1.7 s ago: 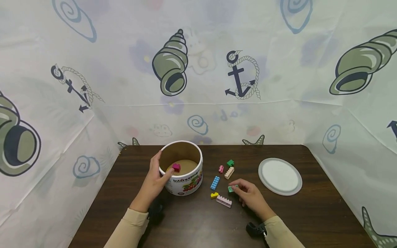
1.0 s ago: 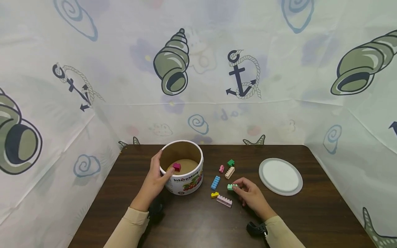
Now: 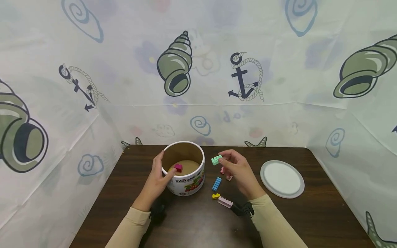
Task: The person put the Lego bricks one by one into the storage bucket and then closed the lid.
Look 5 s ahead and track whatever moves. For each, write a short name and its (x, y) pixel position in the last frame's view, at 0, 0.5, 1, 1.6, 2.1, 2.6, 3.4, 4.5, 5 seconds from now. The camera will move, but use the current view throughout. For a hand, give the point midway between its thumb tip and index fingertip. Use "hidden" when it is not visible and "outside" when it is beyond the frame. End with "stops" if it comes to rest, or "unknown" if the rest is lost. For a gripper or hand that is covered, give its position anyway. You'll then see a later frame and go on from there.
mint green Lego brick: (216, 160) (195, 156) (190, 163) stops
right hand: (214, 157) (193, 152) (192, 146) (195, 151) (203, 157) (219, 172) (223, 189) (219, 199) (219, 201)

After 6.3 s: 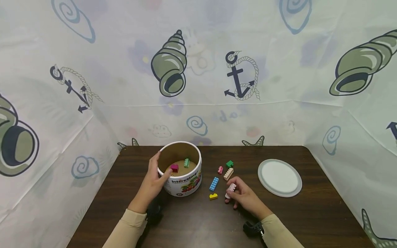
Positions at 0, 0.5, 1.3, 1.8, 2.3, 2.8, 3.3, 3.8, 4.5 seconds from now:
long pale pink Lego brick: (231, 190) (228, 187) (227, 183) (214, 165) (198, 160) (194, 165) (189, 170) stops
right hand: (221, 188) (222, 185) (220, 183) (205, 165) (193, 160) (185, 157) (197, 158) (214, 166) (219, 185)

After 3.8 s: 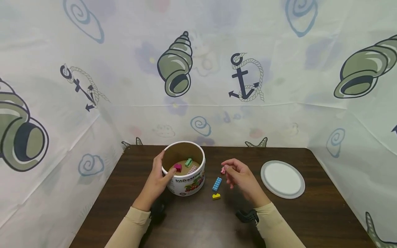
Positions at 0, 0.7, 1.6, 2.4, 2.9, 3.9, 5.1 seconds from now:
small yellow Lego brick: (216, 196) (216, 196) (216, 200) (217, 203) (219, 203) (216, 170) hidden
right hand: (217, 166) (222, 185) (213, 197) (210, 203) (212, 203) (209, 171) (189, 154)

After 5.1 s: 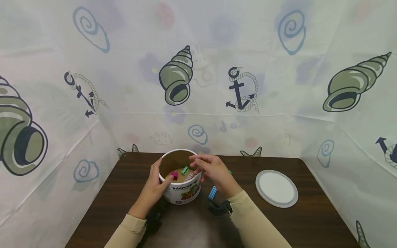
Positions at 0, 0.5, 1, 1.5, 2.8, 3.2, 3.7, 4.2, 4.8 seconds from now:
long cream Lego brick: (228, 182) (228, 182) (228, 182) (228, 182) (227, 183) (227, 185) (228, 186) (225, 184) (226, 173)
right hand: (187, 160) (206, 167) (224, 172) (230, 175) (219, 181) (218, 185) (219, 187) (220, 182) (224, 173)

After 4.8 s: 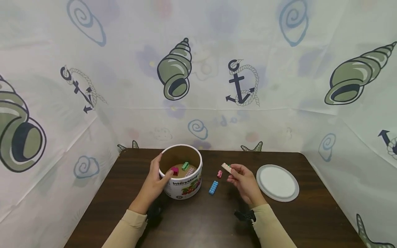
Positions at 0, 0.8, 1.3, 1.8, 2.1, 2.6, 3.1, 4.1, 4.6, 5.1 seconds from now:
long cream Lego brick: (227, 168) (193, 155) (183, 172) stops
right hand: (225, 168) (194, 153) (189, 158) (203, 161) (210, 163) (217, 177) (218, 177) (209, 182) (207, 184) (208, 185)

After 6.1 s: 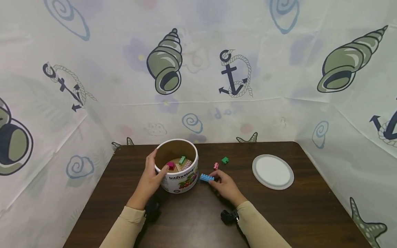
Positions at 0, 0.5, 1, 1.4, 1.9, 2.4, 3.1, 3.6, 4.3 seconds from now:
long blue Lego brick: (207, 178) (210, 179) (213, 164) (203, 154) (185, 150) (179, 150) (162, 168) stops
right hand: (203, 179) (208, 174) (213, 161) (203, 149) (185, 144) (181, 146) (183, 153) (196, 161) (226, 163)

